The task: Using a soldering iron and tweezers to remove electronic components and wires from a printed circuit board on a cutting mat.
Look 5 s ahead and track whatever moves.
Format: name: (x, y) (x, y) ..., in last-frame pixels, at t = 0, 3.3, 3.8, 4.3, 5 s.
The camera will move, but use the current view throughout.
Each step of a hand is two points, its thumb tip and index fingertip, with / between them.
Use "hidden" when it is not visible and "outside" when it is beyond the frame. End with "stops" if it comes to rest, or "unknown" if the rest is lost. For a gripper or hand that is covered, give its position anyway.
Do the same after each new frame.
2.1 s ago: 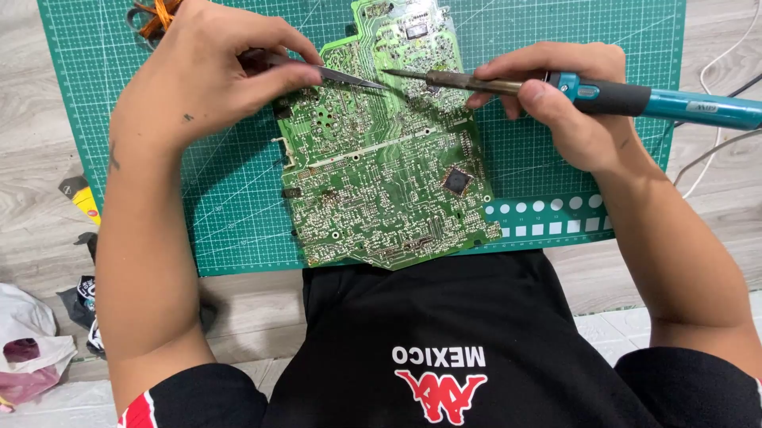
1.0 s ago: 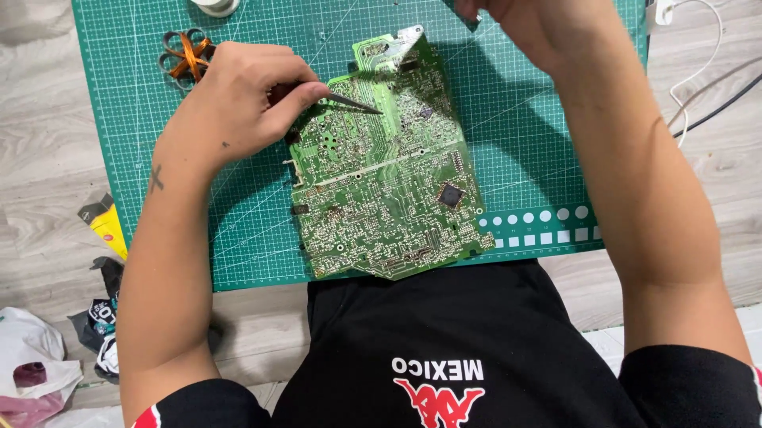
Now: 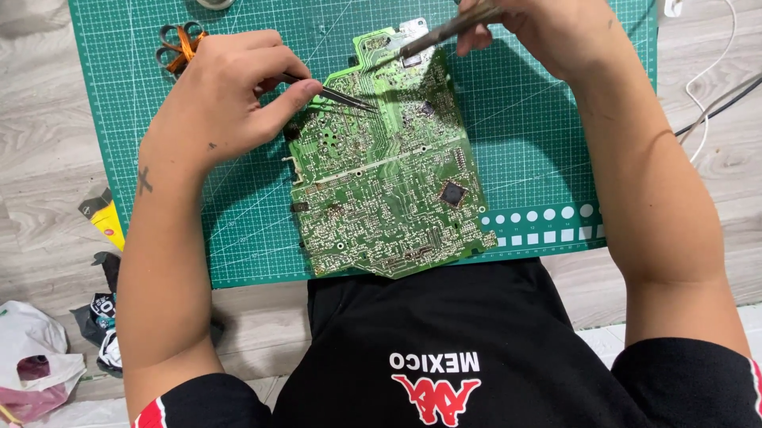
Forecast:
teal-handled soldering iron: (464, 20) hidden hidden (409, 11) (517, 4)
metal tweezers: (327, 93) (321, 83) (316, 80) (303, 66) (300, 61)
left hand: (316, 84)/(301, 90) (313, 69)/(245, 105) (309, 65)/(247, 105) (295, 47)/(238, 103) (291, 43)/(234, 98)

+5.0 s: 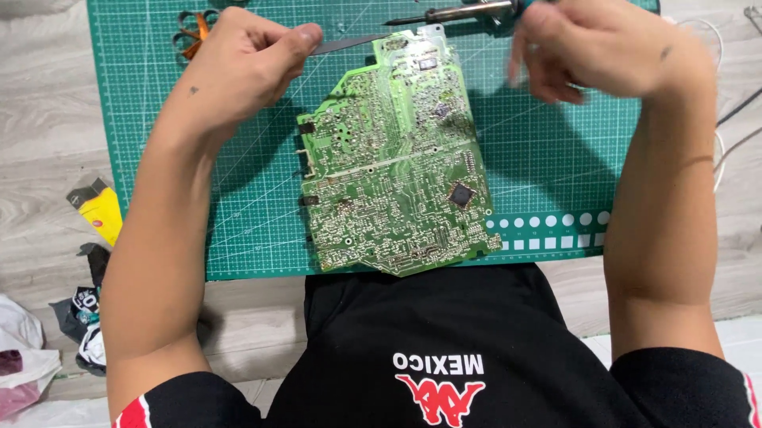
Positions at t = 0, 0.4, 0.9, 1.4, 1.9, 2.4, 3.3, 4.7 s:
metal tweezers: (327, 48) (333, 53) (341, 58) (347, 52) (350, 44) (349, 47) (351, 54) (348, 48)
left hand: (319, 29)/(259, 80) (333, 36)/(277, 86) (339, 37)/(305, 99) (355, 47)/(350, 38) (362, 37)/(337, 38) (361, 42)/(351, 27) (362, 53)/(335, 51) (350, 54)/(318, 64)
right hand: (526, 14)/(518, 82) (403, 36)/(401, 30) (406, 27)/(414, 43) (411, 42)/(417, 40) (403, 40)/(412, 45) (404, 40)/(412, 48) (402, 41)/(410, 48) (399, 44)/(407, 36)

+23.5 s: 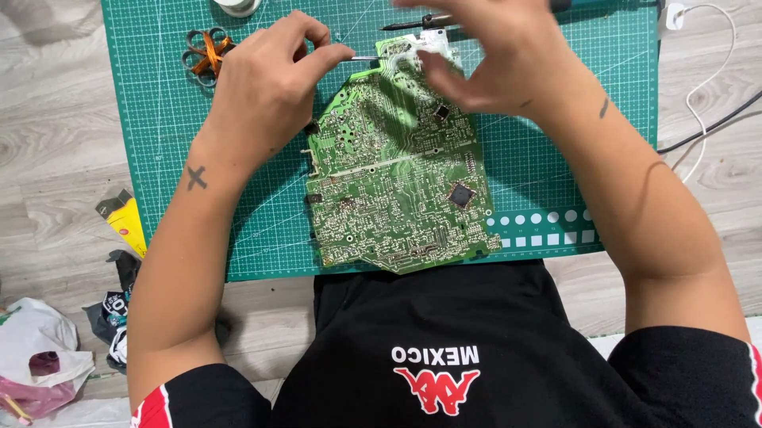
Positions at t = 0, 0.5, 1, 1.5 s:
left hand: (305, 48)/(341, 45) (314, 50)/(346, 48) (323, 54)/(348, 49) (329, 52)/(342, 57)
right hand: (423, 48)/(404, 4) (400, 48)/(401, 31) (403, 35)/(413, 35) (409, 31)/(415, 26)

